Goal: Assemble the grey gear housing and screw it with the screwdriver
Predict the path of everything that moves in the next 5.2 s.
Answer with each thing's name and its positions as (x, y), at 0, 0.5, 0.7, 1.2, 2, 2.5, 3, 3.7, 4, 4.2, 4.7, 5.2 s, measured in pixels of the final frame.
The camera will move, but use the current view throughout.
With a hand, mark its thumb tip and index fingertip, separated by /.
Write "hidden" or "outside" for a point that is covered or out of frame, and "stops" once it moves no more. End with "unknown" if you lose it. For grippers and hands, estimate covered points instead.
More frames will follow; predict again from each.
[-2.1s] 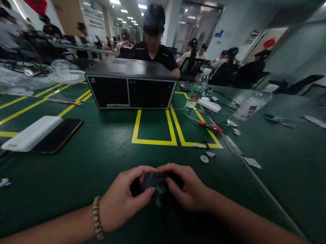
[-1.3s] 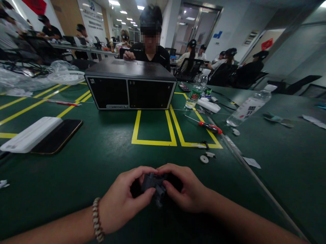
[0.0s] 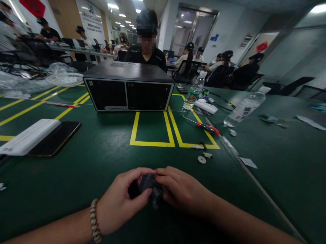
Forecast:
left hand: (151, 188)/(156, 174) (151, 186)/(156, 173) (152, 190)/(157, 175) (152, 189)/(156, 176) (152, 189)/(156, 178) (152, 192)/(158, 180) (151, 194)/(159, 181) (151, 196)/(160, 184) (152, 197)/(160, 184) (151, 188)/(155, 177) (148, 179)/(150, 167) (147, 177)/(150, 165)
right hand: (163, 187)/(154, 182) (161, 187)/(153, 181) (165, 183)/(155, 182) (163, 186)/(153, 181) (166, 187)/(154, 178) (165, 189)/(153, 178) (164, 190)/(150, 176) (164, 188)/(157, 189) (165, 188)/(157, 188) (167, 187)/(154, 175) (164, 185)/(157, 168) (163, 190)/(153, 177)

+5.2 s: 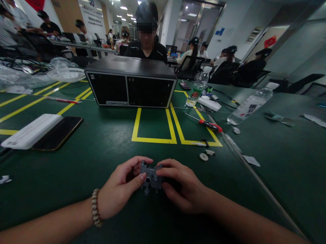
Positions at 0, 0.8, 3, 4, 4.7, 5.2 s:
left hand: (149, 173)/(152, 161) (149, 172)/(151, 161) (148, 170)/(149, 161) (151, 180)/(153, 162) stops
right hand: (165, 186)/(155, 174) (161, 193)/(162, 176) unknown

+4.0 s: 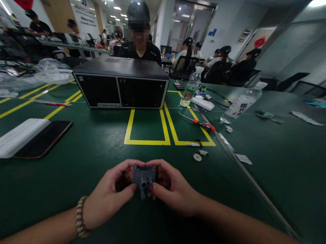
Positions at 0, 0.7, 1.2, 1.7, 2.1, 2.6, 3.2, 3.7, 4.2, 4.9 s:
left hand: (142, 185)/(145, 166) (141, 186)/(146, 166) (141, 187)/(145, 167) (142, 184)/(144, 171) (143, 188)/(145, 173) (143, 192)/(145, 175) (142, 192)/(145, 176) (144, 190)/(143, 176) stops

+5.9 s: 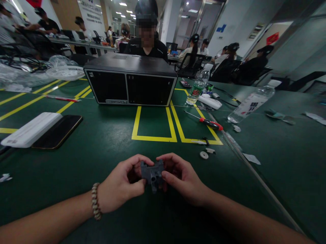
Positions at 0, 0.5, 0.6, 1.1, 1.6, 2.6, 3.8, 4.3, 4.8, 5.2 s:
grey plastic gear housing: (152, 174) (152, 174) (152, 174) (152, 176) (154, 173) (154, 167) (150, 170) (153, 169) (154, 170) (155, 168)
left hand: (151, 184)/(153, 166) (150, 183)/(153, 167) (150, 184)/(154, 166) (150, 186)/(152, 168) (150, 179)/(154, 161) (147, 165)/(142, 164) (139, 156)/(136, 168) (141, 155)/(135, 171) (142, 159)/(137, 176) (143, 160)/(139, 177)
right hand: (160, 175)/(157, 162) (159, 174)/(157, 162) (159, 174)/(157, 162) (160, 175)/(157, 162) (162, 168)/(157, 153) (164, 166)/(159, 156) (159, 171)/(162, 173) (163, 174)/(166, 178) (168, 173)/(168, 179) (169, 169)/(167, 176)

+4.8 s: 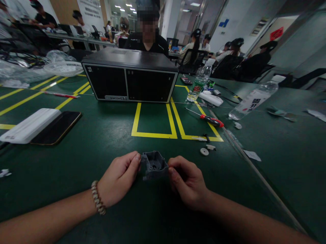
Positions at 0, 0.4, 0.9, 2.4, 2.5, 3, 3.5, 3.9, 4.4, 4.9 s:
grey plastic gear housing: (154, 165) (155, 164) (156, 164) (156, 172) (157, 171) (156, 165) (154, 166) (148, 183) (148, 172) (150, 164)
left hand: (142, 155)/(137, 172) (143, 156)/(139, 173) (143, 158)/(139, 178) (145, 157)/(145, 169) (146, 158)/(146, 166) (149, 164)/(151, 158) (147, 163)/(149, 153) (151, 178)/(154, 157) (149, 164)/(148, 165) (144, 154)/(150, 149)
right hand: (168, 169)/(168, 175) (170, 165)/(168, 172) (170, 161)/(166, 167) (164, 168)/(164, 167) (164, 167)/(164, 167) (163, 168)/(165, 168) (159, 173)/(160, 163) (160, 168)/(160, 170) (153, 188)/(156, 169) (158, 169)/(156, 160)

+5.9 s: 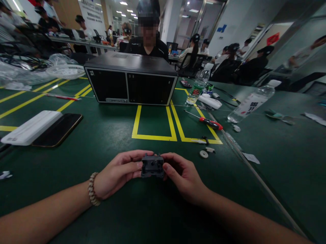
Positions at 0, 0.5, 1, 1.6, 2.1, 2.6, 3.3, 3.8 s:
grey plastic gear housing: (152, 166) (152, 168) (153, 167) (154, 167) (159, 164) stops
left hand: (145, 162)/(153, 152) (144, 165)/(155, 153) (145, 162)/(154, 153) (146, 157)/(154, 153) (147, 159)/(157, 159) (153, 182)/(156, 154) (154, 178)/(155, 155) (154, 179)/(155, 157)
right hand: (162, 165)/(157, 160) (162, 167)/(155, 160) (163, 166)/(156, 157) (157, 182)/(156, 154) (162, 172)/(159, 153) (159, 177)/(156, 149) (174, 152)/(164, 145) (211, 153)/(200, 145)

